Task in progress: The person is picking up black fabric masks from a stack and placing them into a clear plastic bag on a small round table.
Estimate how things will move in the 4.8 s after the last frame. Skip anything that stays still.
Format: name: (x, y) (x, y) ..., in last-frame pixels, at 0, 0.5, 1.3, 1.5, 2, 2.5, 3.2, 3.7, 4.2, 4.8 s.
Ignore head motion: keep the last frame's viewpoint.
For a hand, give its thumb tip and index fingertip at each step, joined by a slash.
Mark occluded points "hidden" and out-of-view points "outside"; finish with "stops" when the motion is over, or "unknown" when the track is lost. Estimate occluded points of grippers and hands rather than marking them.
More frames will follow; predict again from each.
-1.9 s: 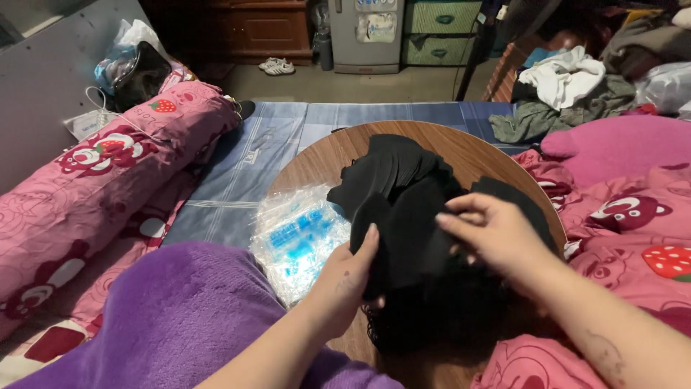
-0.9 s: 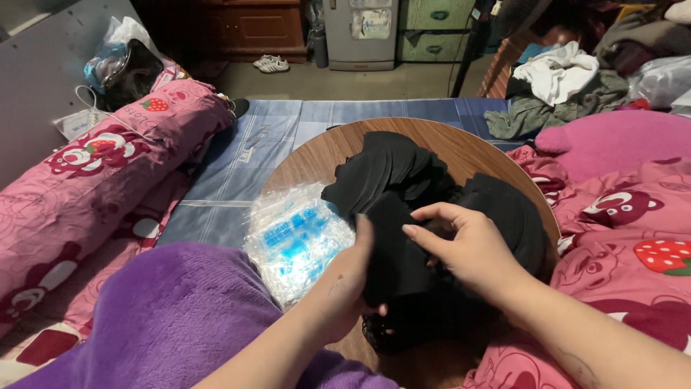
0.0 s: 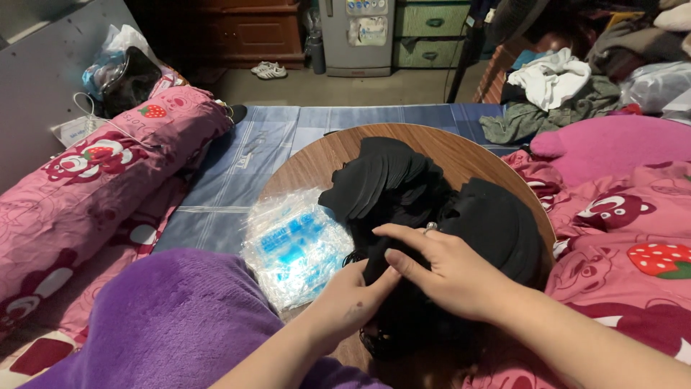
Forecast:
bunch of black fabric masks: (395, 276) (381, 242) (343, 230) (343, 231) (348, 231) (352, 234) (352, 234) (361, 240) (386, 253) (388, 253)
black fabric mask: hidden hidden (417, 263) (415, 263) (415, 260) (420, 246) (435, 207) (397, 240) (390, 249) hidden
left hand: (405, 258)/(390, 294) (359, 220)/(372, 257) (323, 212)/(348, 231) (324, 213)/(348, 237) (329, 215)/(354, 236) (334, 216)/(358, 239) (334, 217)/(358, 242) (362, 218)/(385, 252) (351, 218)/(407, 249) (341, 217)/(390, 227)
right hand: (390, 254)/(374, 230) (417, 260)/(409, 240) (435, 263)/(446, 245) (431, 260)/(447, 253) (424, 264)/(445, 259) (440, 220)/(447, 224) (457, 196)/(452, 193) (423, 223)/(414, 208) (406, 238)/(402, 219) (410, 234)/(404, 218)

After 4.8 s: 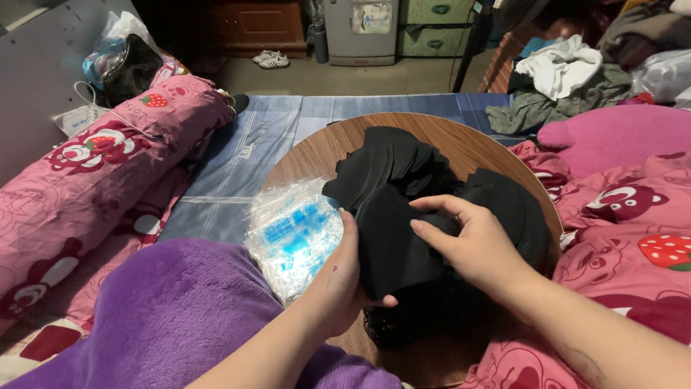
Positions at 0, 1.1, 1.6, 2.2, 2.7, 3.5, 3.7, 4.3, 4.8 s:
bunch of black fabric masks: (393, 244) (398, 275) (387, 233) (364, 228) (376, 234) (378, 235) (377, 235) (377, 236) (376, 229)
black fabric mask: hidden hidden hidden (479, 216) (480, 219) (480, 219) (480, 219) (478, 217) (428, 220)
left hand: (345, 208)/(395, 218) (411, 256)/(393, 281) (367, 212)/(379, 244) (348, 204)/(368, 236) (365, 215)/(373, 251) (367, 215)/(372, 252) (367, 216)/(374, 252) (367, 216)/(372, 251) (371, 219)/(365, 251)
right hand: (415, 225)/(410, 209) (388, 251)/(376, 218) (415, 254)/(411, 227) (478, 213)/(490, 201) (489, 223)/(520, 196) (486, 226)/(519, 200) (487, 226)/(519, 201) (489, 218)/(512, 206) (451, 217)/(438, 206)

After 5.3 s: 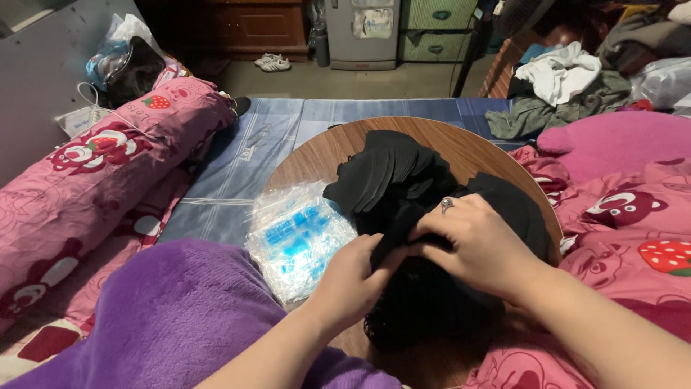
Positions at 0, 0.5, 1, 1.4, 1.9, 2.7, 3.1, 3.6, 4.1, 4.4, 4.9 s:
bunch of black fabric masks: (391, 246) (379, 236) (377, 244) (388, 241) (391, 241) (399, 267) (396, 269) (382, 227) (342, 218) (353, 218) (362, 221)
black fabric mask: (407, 224) (411, 213) (415, 191) (392, 237) hidden hidden hidden hidden hidden hidden hidden
left hand: (402, 252)/(398, 260) (375, 222)/(381, 246) (364, 210)/(387, 244) (336, 204)/(399, 225) (387, 220)/(403, 241) (408, 252)/(404, 272) (398, 236)/(391, 272) (360, 205)/(369, 239) (325, 193)/(348, 222) (334, 200)/(358, 226) (346, 206)/(362, 232)
right hand: (418, 250)/(414, 236) (431, 213)/(452, 166) (456, 191)/(455, 188) (424, 223)/(415, 213) (420, 224)/(410, 215) (398, 239)/(380, 200) (397, 244)/(385, 199) (429, 237)/(426, 229) (439, 261)/(456, 238) (435, 264)/(455, 236) (434, 268)/(453, 243)

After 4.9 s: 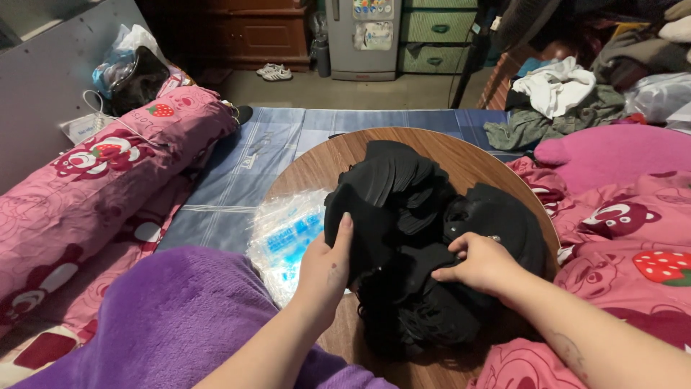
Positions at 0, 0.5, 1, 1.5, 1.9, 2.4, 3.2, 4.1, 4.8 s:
bunch of black fabric masks: (363, 230) (366, 234) (367, 235) (366, 235) (361, 236) (385, 261) (399, 260) (402, 280) (380, 238)
black fabric mask: (423, 266) (424, 265) (427, 258) (424, 251) (454, 215) (404, 256) hidden hidden hidden
left hand: (346, 215)/(362, 241) (351, 219)/(368, 236) (351, 218)/(368, 239) (351, 217)/(368, 239) (344, 216)/(363, 234) (380, 220)/(404, 265) (375, 218)/(414, 262) (410, 263)/(405, 280) (361, 213)/(374, 234)
right hand: (433, 277)/(451, 253) (424, 261)/(451, 253) (428, 269)/(450, 250) (427, 235)/(443, 253) (484, 186)/(480, 186) (420, 227)/(411, 212) (410, 230)/(413, 229) (401, 242)/(391, 201) (433, 253)/(424, 233)

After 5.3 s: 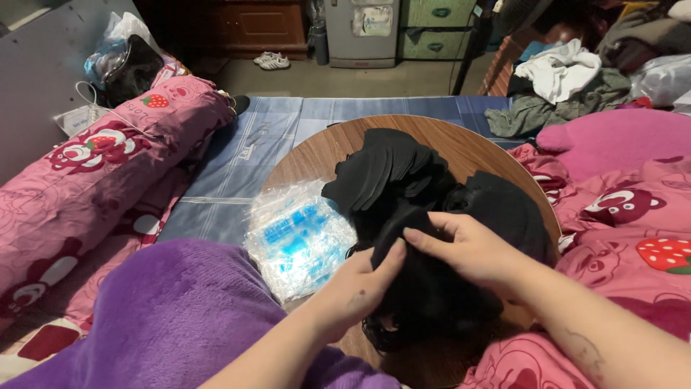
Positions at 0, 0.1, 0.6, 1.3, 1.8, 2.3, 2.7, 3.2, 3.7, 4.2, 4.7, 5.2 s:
bunch of black fabric masks: (410, 265) (416, 265) (425, 248) (427, 250) (427, 252) (429, 262) (413, 289) (411, 266) (424, 247) (426, 241) (419, 258) (432, 270)
clear plastic bag: hidden (299, 238) (299, 232) (301, 230) (305, 230) (317, 247) (355, 225) (382, 204) (378, 204) (391, 202) (388, 209) (361, 213)
left hand: (404, 241)/(410, 273) (391, 230)/(405, 278) (330, 267)/(300, 264) (323, 282)/(310, 282) (322, 258)/(298, 271) (306, 224)/(310, 246) (365, 223)/(365, 229) (409, 252)/(411, 232) (374, 222)/(383, 221) (349, 203)/(359, 214) (343, 204)/(365, 202) (317, 190)/(342, 184)
right hand: (409, 232)/(395, 236) (412, 231)/(396, 230) (422, 211)/(416, 214) (420, 219)/(414, 217) (421, 224)/(412, 229) (415, 236)/(404, 239) (411, 245)/(392, 248) (426, 216)/(406, 218) (436, 201)/(419, 210) (439, 198)/(423, 202) (425, 227)/(406, 229) (424, 232)/(413, 239)

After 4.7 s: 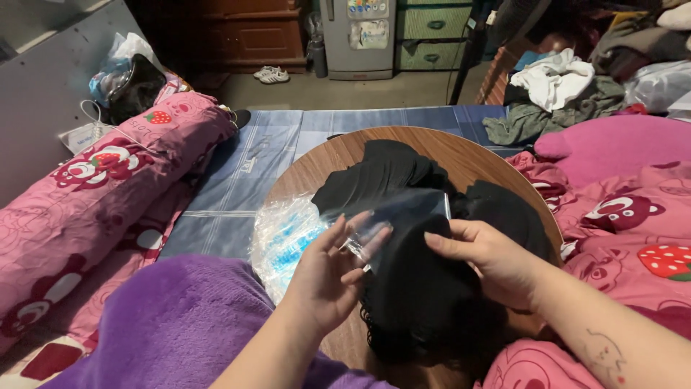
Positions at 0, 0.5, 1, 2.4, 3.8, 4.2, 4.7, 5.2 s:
bunch of black fabric masks: (423, 270) (437, 282) (433, 277) (436, 264) (408, 230) (405, 231) (418, 227) (419, 259)
clear plastic bag: (391, 221) (364, 226) (387, 203) (382, 216) (397, 223) (405, 229) (425, 227) (441, 264)
left hand: (346, 217)/(368, 214) (320, 205)/(345, 197) (370, 227)/(375, 204) (392, 241)/(412, 222) (439, 272)/(454, 246) (464, 291)/(480, 271) (479, 305)/(483, 260) (374, 224)/(376, 263)
right hand: (428, 239)/(409, 241) (427, 244)/(416, 250) (409, 262)/(405, 250) (437, 241)/(423, 251) (421, 230)/(411, 226) (426, 239)/(422, 237) (436, 234)/(444, 225) (425, 259)/(421, 247)

